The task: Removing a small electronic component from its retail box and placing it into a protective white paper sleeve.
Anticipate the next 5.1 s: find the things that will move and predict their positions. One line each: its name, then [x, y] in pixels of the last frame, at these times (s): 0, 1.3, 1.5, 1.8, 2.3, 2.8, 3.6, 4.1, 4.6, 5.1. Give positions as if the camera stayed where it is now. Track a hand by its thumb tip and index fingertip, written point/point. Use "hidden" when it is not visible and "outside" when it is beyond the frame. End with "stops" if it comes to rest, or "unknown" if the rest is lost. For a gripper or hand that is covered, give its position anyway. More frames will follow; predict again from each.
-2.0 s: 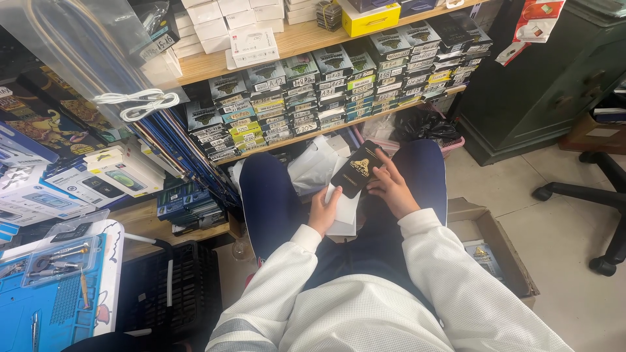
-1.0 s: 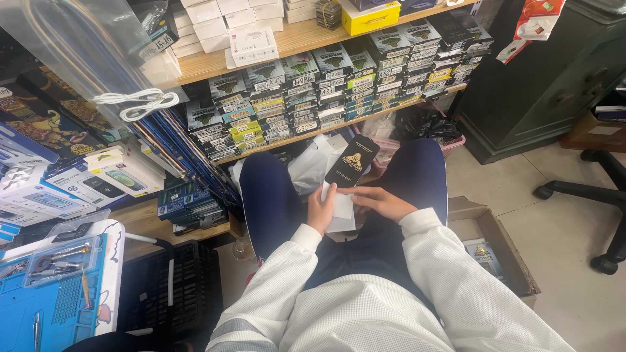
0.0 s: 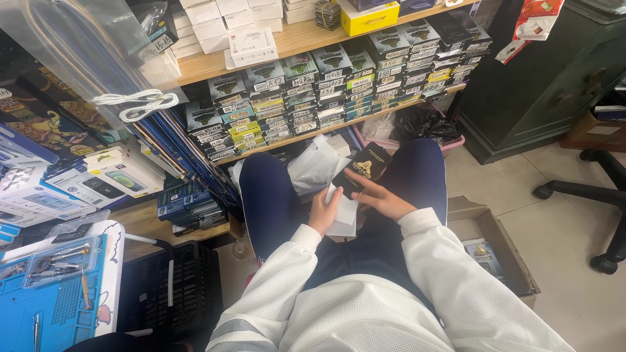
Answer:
right hand: [351, 196]/[347, 172] [351, 196]/[341, 179] [361, 176]/[359, 159] [369, 170]/[381, 145] [351, 197]/[342, 183] [377, 165]/[387, 143] [362, 175]/[357, 161] [356, 188]/[354, 165] [356, 187]/[344, 184] [382, 167]/[394, 148]

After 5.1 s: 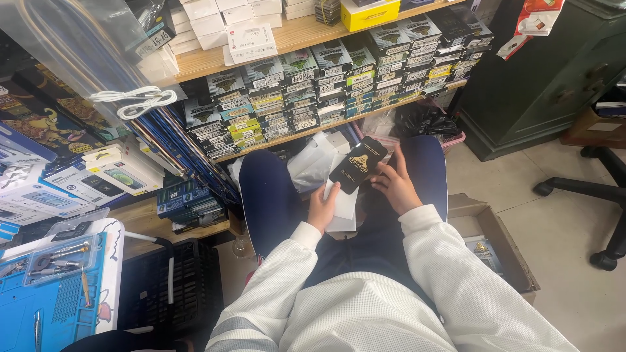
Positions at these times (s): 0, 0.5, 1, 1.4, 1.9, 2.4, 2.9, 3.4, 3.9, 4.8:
black screen protector with gold logo: [358, 165] [369, 165] [372, 163] [391, 149] [377, 157] [374, 160] [368, 164] [370, 158] [365, 162] hidden
white paper sleeve: [329, 188] [350, 195] [347, 204] [351, 210] [353, 211] [354, 212] [354, 211] [352, 202] [352, 202] [371, 185]
stack of white paper sleeves: [343, 212] [343, 225] [340, 199] [338, 180] [340, 180] [340, 181] [339, 180] [339, 179] [339, 179] [343, 206]
left hand: [338, 182]/[341, 193] [345, 179]/[346, 183] [338, 181]/[340, 182] [347, 186]/[350, 190] [351, 188]/[353, 191] [350, 189]/[353, 190] [350, 187]/[352, 191] [349, 188]/[350, 191] [347, 187]/[349, 192] [343, 180]/[346, 184]
right hand: [382, 164]/[394, 145] [378, 167]/[375, 159] [382, 165]/[378, 155] [399, 156]/[398, 146] [386, 159]/[381, 152] [385, 161]/[381, 153] [372, 169]/[370, 160] [372, 167]/[382, 143] [372, 169]/[372, 154] [386, 164]/[391, 151]

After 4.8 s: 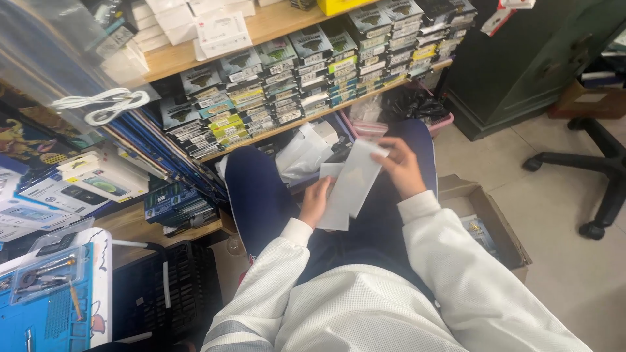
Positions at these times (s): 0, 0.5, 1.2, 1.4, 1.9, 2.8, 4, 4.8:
white paper sleeve: [358, 178] [490, 175] hidden hidden hidden hidden hidden hidden
stack of white paper sleeves: [333, 200] [345, 199] [345, 200] [345, 199] [344, 200] [334, 208] [339, 201] [333, 228]
left hand: [330, 175]/[335, 178] [347, 189]/[355, 187] [348, 190]/[356, 187] [347, 190]/[355, 187] [345, 190]/[354, 188] [338, 191]/[329, 172] [339, 192]/[339, 198] [336, 188]/[336, 196]
right hand: [372, 155]/[377, 142] [521, 182]/[531, 176] [491, 277]/[496, 273] [479, 277]/[482, 272] [479, 254]/[484, 251] [349, 174]/[344, 171] [356, 162]/[355, 162] [360, 155]/[357, 156]

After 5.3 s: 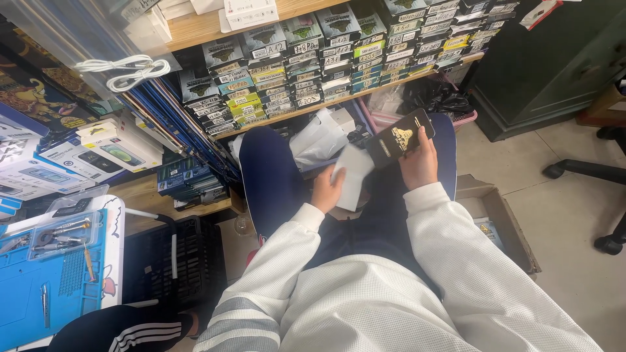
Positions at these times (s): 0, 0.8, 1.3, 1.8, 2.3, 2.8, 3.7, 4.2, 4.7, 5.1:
white paper sleeve: [352, 169] [345, 164] [337, 164] [332, 163] [341, 161] [344, 163] stops
black screen protector with gold logo: [399, 139] [372, 152] [364, 146] [356, 140] [367, 147] [371, 150] [370, 147] [374, 155] stops
left hand: [345, 168]/[340, 168] [349, 168]/[350, 168] [343, 163]/[343, 162] [337, 162]/[340, 160] [347, 164]/[345, 161] [351, 166]/[350, 162] [344, 168]/[351, 170] stops
right hand: [422, 128]/[419, 122] [386, 138]/[398, 117] [367, 154]/[366, 134] [349, 177]/[343, 169] [376, 142]/[362, 137] [378, 141]/[380, 120] [355, 147]/[353, 154] [383, 135]/[381, 116] [364, 159]/[351, 158] [373, 147]/[359, 139]

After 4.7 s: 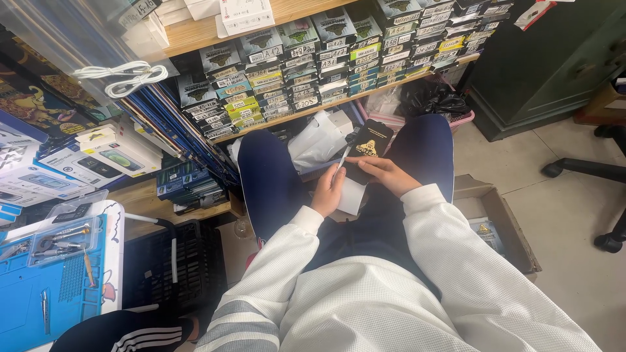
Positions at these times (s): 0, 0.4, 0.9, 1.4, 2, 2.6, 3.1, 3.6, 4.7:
right hand: [360, 160]/[348, 160] [369, 148]/[355, 140] [364, 151]/[363, 132] [361, 162]/[347, 164] [370, 143]/[378, 119] [366, 152]/[354, 148] [371, 146]/[375, 122] [354, 169]/[343, 164] [377, 142]/[386, 119]

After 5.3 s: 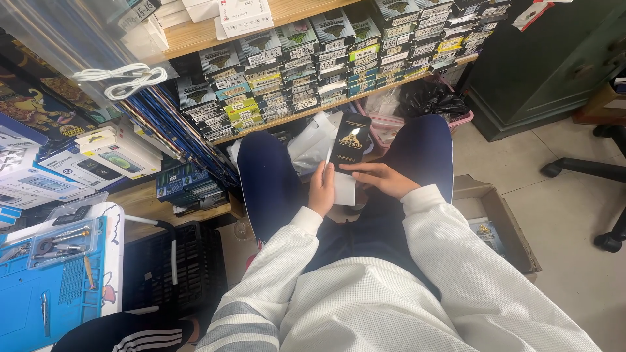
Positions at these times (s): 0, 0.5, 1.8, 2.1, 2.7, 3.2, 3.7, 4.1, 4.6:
white paper sleeve: [329, 156] [334, 158] [338, 161] [344, 163] stops
black screen protector with gold logo: [351, 142] [357, 146] [363, 148] [367, 154] stops
left hand: [331, 164]/[334, 161] [339, 164]/[337, 162] [342, 168]/[343, 165] [349, 167]/[346, 164] [347, 168]/[343, 165] [343, 170]/[348, 167] stops
right hand: [352, 175]/[343, 168] [366, 151]/[355, 150] [356, 162]/[346, 160] [374, 141]/[368, 125] [358, 162]/[354, 138] [357, 167]/[346, 165] [373, 144]/[373, 122] [361, 155]/[360, 133] [365, 155]/[354, 148]

